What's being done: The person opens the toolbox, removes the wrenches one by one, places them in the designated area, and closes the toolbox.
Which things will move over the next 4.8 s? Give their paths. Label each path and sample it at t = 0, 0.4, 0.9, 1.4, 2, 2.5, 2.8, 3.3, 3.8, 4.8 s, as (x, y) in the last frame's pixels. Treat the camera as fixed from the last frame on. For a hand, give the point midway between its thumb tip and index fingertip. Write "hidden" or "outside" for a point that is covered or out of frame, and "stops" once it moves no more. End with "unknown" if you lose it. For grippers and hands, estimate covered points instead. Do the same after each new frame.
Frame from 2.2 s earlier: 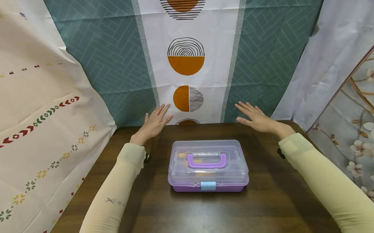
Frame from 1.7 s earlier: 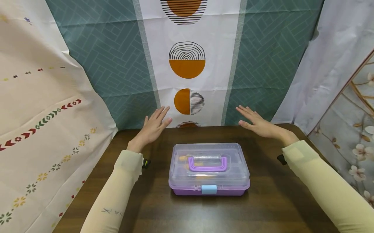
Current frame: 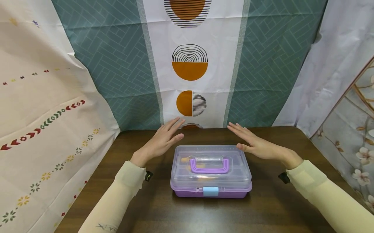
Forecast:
left hand: (182, 128) (183, 131) (185, 132) (188, 136) (191, 140) (193, 142) (194, 145) (197, 149) (202, 154) (211, 172)
right hand: (231, 137) (228, 144) (227, 150) (227, 158) (225, 165) (224, 171) (225, 173) (225, 177) (224, 180) (225, 182)

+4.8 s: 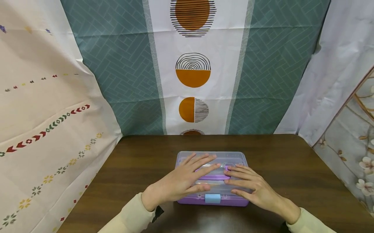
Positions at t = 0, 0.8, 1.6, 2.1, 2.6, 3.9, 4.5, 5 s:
left hand: (214, 177) (220, 195) (219, 206) (222, 212) (223, 219) (223, 211) stops

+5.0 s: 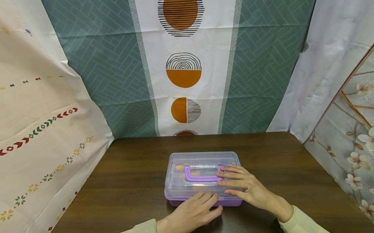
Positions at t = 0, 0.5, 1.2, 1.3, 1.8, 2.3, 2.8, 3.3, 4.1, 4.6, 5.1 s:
left hand: (215, 211) (212, 209) (211, 209) (212, 210) (212, 212) (212, 211) (211, 210) (210, 210) (212, 210) (213, 212) (212, 221)

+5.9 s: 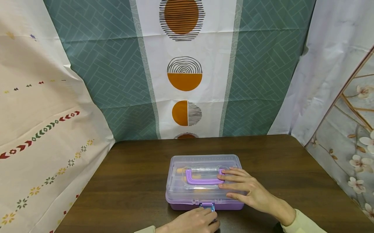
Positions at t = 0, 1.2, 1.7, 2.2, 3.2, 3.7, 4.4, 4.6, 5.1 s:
left hand: (214, 231) outside outside outside (210, 187) (204, 177) (193, 162) (187, 157) (179, 150)

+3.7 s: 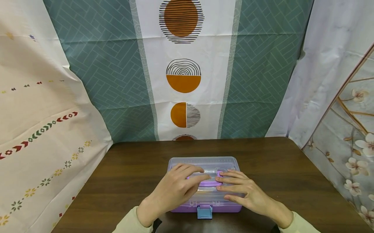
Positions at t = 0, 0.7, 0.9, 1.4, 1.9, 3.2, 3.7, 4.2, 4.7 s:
left hand: (202, 178) (191, 164) (186, 158) (177, 151) (173, 154) (183, 190) (184, 196) stops

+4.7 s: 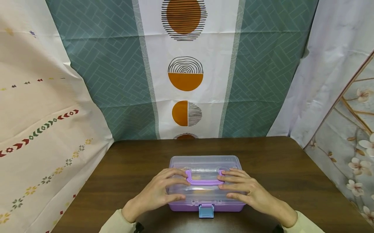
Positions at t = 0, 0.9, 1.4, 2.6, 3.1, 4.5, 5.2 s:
clear toolbox lid with purple handle: (206, 176) (205, 172) (204, 170) (204, 167) (205, 165) stops
left hand: (186, 194) (185, 184) (184, 178) (182, 183) (182, 180) (182, 176) (182, 176)
right hand: (222, 191) (222, 181) (222, 176) (223, 171) (234, 165) (243, 164) (237, 170)

